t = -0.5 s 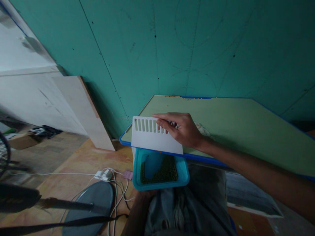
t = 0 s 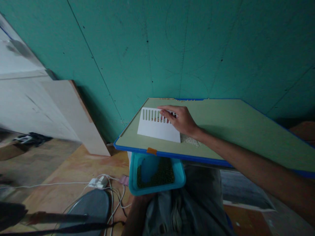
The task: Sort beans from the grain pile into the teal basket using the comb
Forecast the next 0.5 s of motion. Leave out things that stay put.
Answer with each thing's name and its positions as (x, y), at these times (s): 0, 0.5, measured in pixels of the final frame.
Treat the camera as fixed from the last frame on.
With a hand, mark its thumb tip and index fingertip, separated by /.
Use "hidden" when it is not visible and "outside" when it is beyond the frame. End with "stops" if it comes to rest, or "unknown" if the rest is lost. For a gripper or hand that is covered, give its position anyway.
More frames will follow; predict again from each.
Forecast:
white slotted plastic comb: (159, 125) (168, 112)
right hand: (162, 112)/(157, 109) (174, 98)/(170, 96)

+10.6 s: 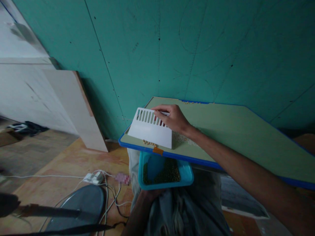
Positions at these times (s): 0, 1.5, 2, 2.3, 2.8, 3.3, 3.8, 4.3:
white slotted plastic comb: (151, 128) (151, 125) (155, 123) (153, 124) (148, 128) (145, 131) stops
teal plastic basket: (165, 170) hidden (158, 173) (158, 173) (144, 171) (143, 169) (148, 168) (152, 168)
yellow beans: (151, 144) (154, 142) (155, 142) (155, 141) (151, 144) (151, 148) (153, 150) hidden
right hand: (155, 113)/(151, 112) (157, 109)/(152, 109) (160, 108)/(155, 107) (158, 109)/(153, 108) (152, 112)/(147, 112) (149, 114)/(145, 114) stops

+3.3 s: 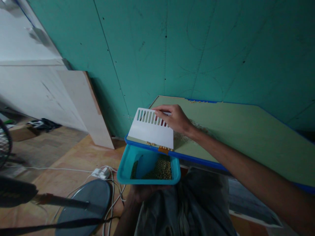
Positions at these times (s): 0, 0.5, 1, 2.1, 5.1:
white slotted plastic comb: (152, 129) (152, 129) (152, 131) (206, 107) (178, 123)
teal plastic basket: (149, 167) (154, 166) (157, 166) (168, 172) hidden
yellow beans: (157, 146) (159, 148) hidden (177, 125) (175, 139)
left hand: (140, 164)/(157, 161) (146, 164)/(162, 161) (148, 163)/(161, 160) (150, 168)/(163, 169) unknown
right hand: (156, 112)/(151, 112) (156, 113)/(151, 112) (156, 114)/(150, 113) (214, 92)/(209, 91) (185, 107)/(181, 104)

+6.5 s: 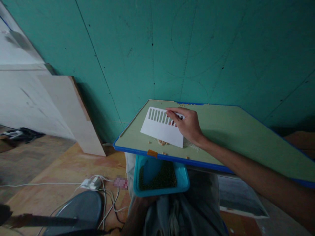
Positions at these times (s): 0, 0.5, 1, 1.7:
white slotted plastic comb: (163, 127) (162, 131) (161, 132) (161, 134)
yellow beans: (162, 143) (162, 146) (162, 149) (162, 151)
right hand: (169, 113)/(165, 110) (167, 115)/(164, 113) (166, 117)/(163, 114) (165, 118)/(161, 117)

